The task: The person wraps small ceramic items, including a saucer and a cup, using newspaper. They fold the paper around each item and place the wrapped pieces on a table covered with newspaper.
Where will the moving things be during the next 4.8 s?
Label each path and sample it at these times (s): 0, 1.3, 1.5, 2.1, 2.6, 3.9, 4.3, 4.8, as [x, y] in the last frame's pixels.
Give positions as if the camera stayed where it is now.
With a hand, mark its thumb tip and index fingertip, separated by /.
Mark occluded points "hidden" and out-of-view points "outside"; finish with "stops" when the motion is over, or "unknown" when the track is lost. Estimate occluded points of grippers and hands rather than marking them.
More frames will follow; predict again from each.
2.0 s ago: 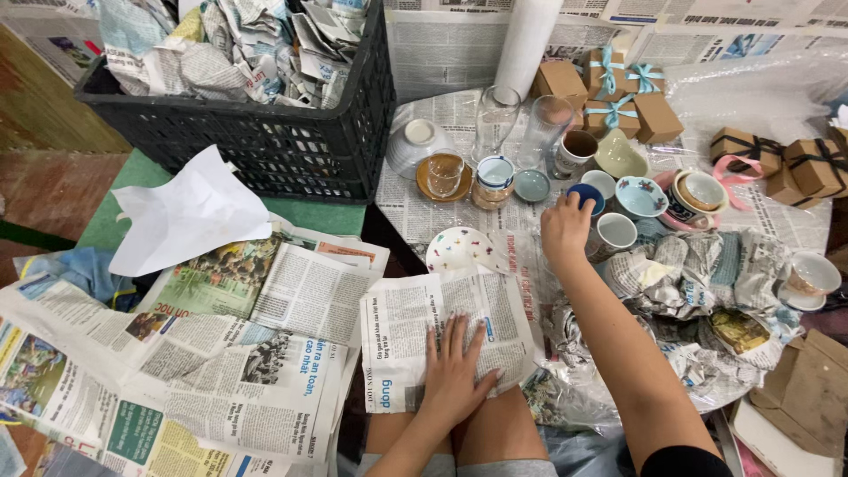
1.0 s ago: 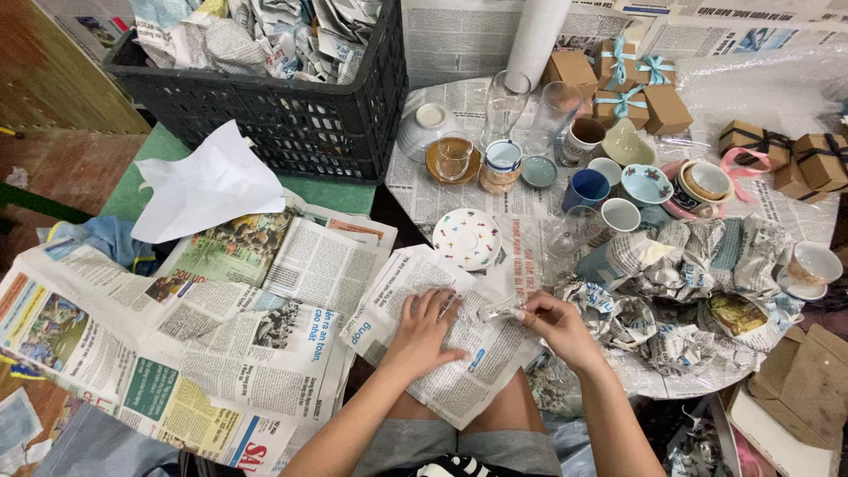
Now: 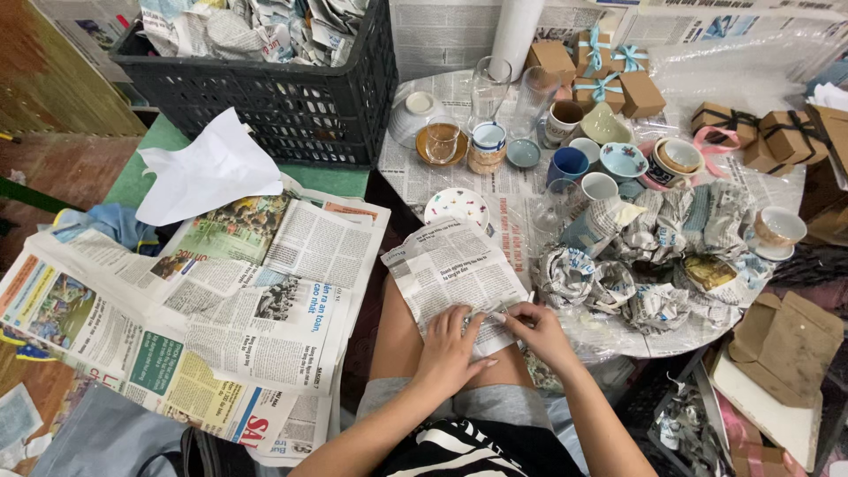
newspaper sheet with blue 'dòng' headline: [457, 285] [458, 280] [459, 278] [460, 276] [453, 278] [439, 282] [435, 279] [426, 289]
left hand: [491, 364]/[479, 315] [458, 324]/[453, 316] [467, 333]/[454, 313] [460, 325]/[452, 298] [441, 331]/[448, 306] [427, 331]/[429, 305] [424, 313]/[426, 293] [418, 311]/[414, 288]
right hand: [505, 323]/[505, 320] [491, 337]/[485, 321] [489, 328]/[485, 316] [479, 330]/[481, 301] [478, 317]/[475, 291] [458, 320]/[453, 294] [454, 323]/[445, 290] [447, 299]/[439, 276]

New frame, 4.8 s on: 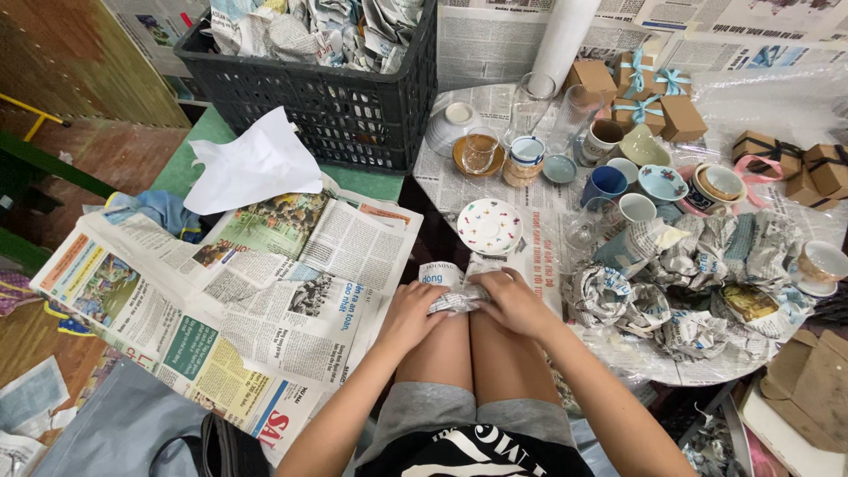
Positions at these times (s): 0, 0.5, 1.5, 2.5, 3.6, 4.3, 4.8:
newspaper sheet with blue 'dòng' headline: [458, 294] [460, 292] [458, 282] [510, 345] [708, 291] [706, 242] [700, 234]
left hand: [450, 316]/[447, 292] [450, 308]/[445, 291] [457, 276]/[446, 274] [529, 349]/[528, 349] [714, 319]/[708, 300] [693, 295]/[673, 266] [668, 307]/[666, 281]
right hand: [479, 306]/[473, 282] [478, 305]/[473, 281] [468, 271]/[468, 269] [504, 294]/[506, 302] [711, 304]/[735, 280] [700, 225]/[734, 223] [707, 222]/[739, 216]

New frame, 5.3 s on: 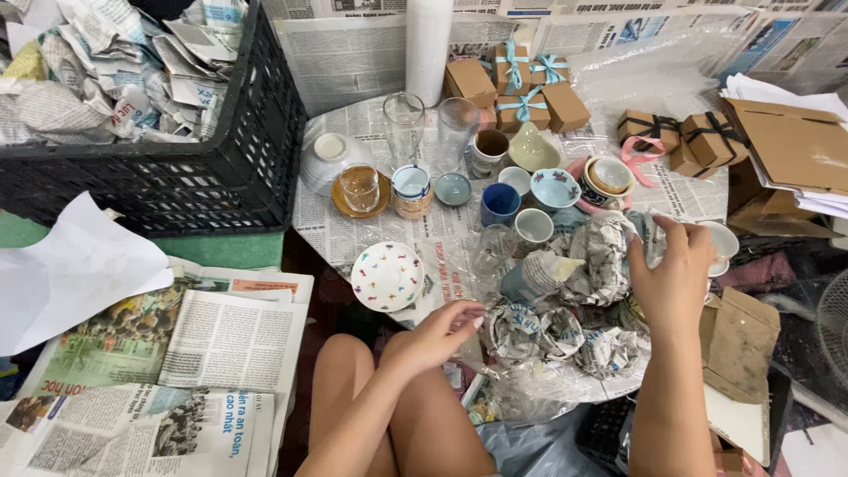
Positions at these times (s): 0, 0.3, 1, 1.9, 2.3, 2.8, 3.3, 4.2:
newspaper sheet with blue 'Linh hoạt' headline: hidden hidden hidden [234, 116] [210, 144] [349, 331] [385, 359] [424, 410]
left hand: [480, 322]/[484, 308] [427, 320]/[432, 301] [275, 338]/[256, 322] [236, 76]/[229, 80] [187, 180]/[178, 171] [331, 354]/[320, 328] [365, 403]/[348, 363] [342, 406]/[355, 405]
right hand: [631, 239]/[657, 223] [539, 272]/[546, 243] [325, 342]/[316, 318] [276, 162]/[271, 142] [309, 188]/[299, 174] [389, 320]/[372, 301] [425, 355]/[418, 331] [480, 403]/[499, 362]

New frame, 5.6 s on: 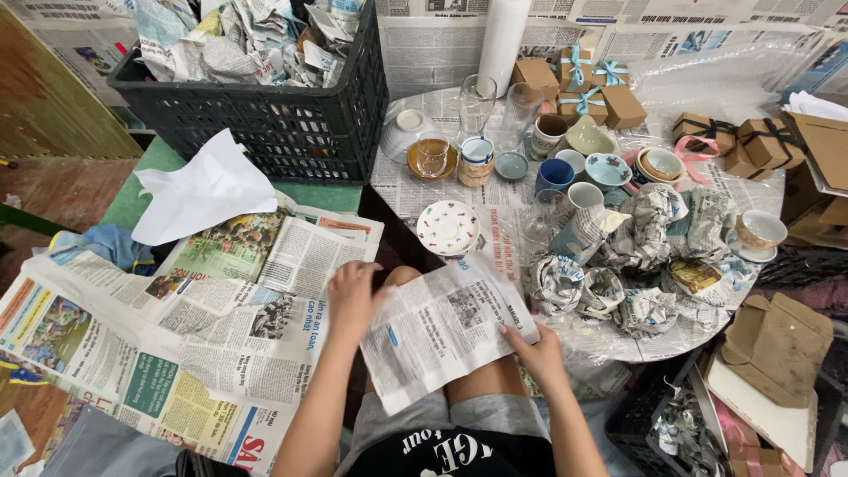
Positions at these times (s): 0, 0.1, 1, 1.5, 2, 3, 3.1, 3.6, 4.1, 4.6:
newspaper sheet with blue 'Linh hoạt' headline: [445, 330] [447, 330] [431, 302] [429, 304] [431, 307] [431, 317] stops
small blue-grey ceramic saucer: [511, 166] [511, 166] [511, 166] [514, 172] [504, 216] [504, 234] [507, 228] [514, 246] [484, 287] [505, 287]
left hand: [389, 291]/[376, 270] [413, 295]/[403, 265] [484, 318]/[481, 282] [480, 318]/[476, 285] [479, 329]/[480, 291] [480, 338]/[481, 297] [479, 338]/[481, 297] [480, 339]/[483, 299] [472, 354]/[465, 314] [485, 363]/[471, 291]
right hand: [505, 332]/[509, 327] [502, 332]/[505, 328] [507, 188]/[514, 180] [501, 183]/[508, 180] [499, 234]/[500, 227] [501, 245]/[481, 246] [507, 243]/[493, 243] [523, 266]/[509, 270] [489, 310]/[474, 307] [507, 303]/[495, 302]

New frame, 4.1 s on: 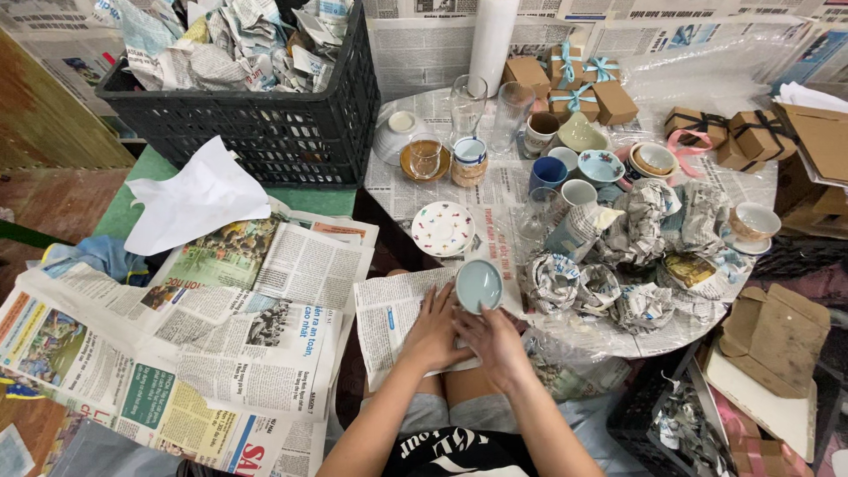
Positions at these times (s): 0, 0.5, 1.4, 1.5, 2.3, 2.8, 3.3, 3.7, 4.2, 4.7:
newspaper sheet with blue 'Linh hoạt' headline: [427, 325] [424, 323] [428, 326] [427, 327] [455, 329] [474, 320] [479, 316] [481, 316] [485, 311] [472, 307]
small blue-grey ceramic saucer: [478, 285] [499, 284] [464, 315] [462, 319] [462, 318] [473, 310] hidden hidden hidden hidden
left hand: [470, 353]/[461, 313] [483, 361]/[466, 289] [369, 320]/[364, 320] [368, 316]/[366, 318] [428, 314]/[434, 308] [481, 324]/[472, 318] [487, 328]/[492, 308] [488, 340]/[493, 322] [452, 361]/[467, 340] [462, 333]/[461, 310]
right hand: [484, 308]/[470, 305] [502, 300]/[490, 300] [483, 318]/[482, 329] [481, 319]/[481, 330] [487, 315]/[489, 327] [499, 321]/[493, 325] [530, 319]/[516, 316] [511, 321]/[512, 310] [519, 314]/[516, 310] [480, 336]/[480, 311]

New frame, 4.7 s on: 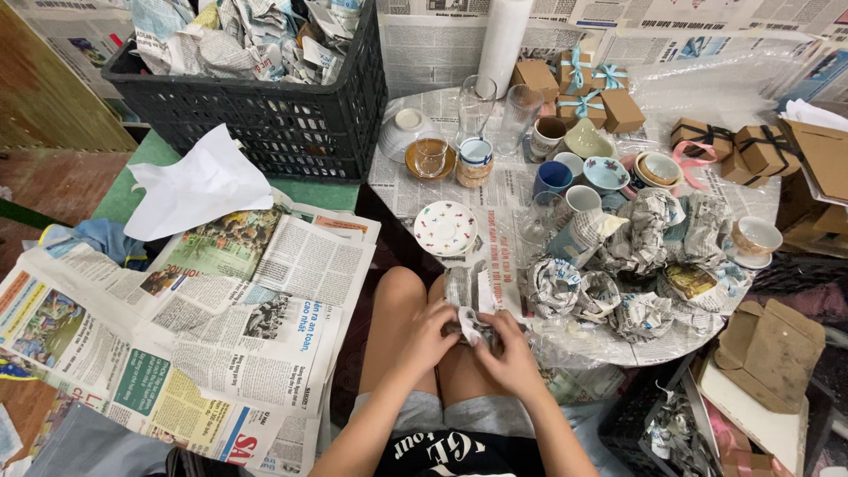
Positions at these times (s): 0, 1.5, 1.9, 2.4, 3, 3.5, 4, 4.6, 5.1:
newspaper sheet with blue 'Linh hoạt' headline: [472, 310] [471, 315] [467, 318] [467, 320] [468, 320] [470, 322] [486, 304] [513, 292] [549, 303]
left hand: [460, 335]/[460, 313] [463, 326]/[462, 314] [462, 327]/[458, 314] [458, 327]/[458, 296] [460, 329]/[465, 317] [469, 316]/[460, 297] [477, 296]/[468, 289] [515, 292]/[515, 286] [538, 283]/[540, 288]
right hand: [479, 340]/[480, 315] [475, 325]/[481, 293] [479, 328]/[477, 313] [475, 327]/[475, 311] [477, 327]/[482, 316] [477, 328]/[490, 307] [497, 315]/[507, 289] [531, 304]/[539, 286] [567, 307]/[568, 303]

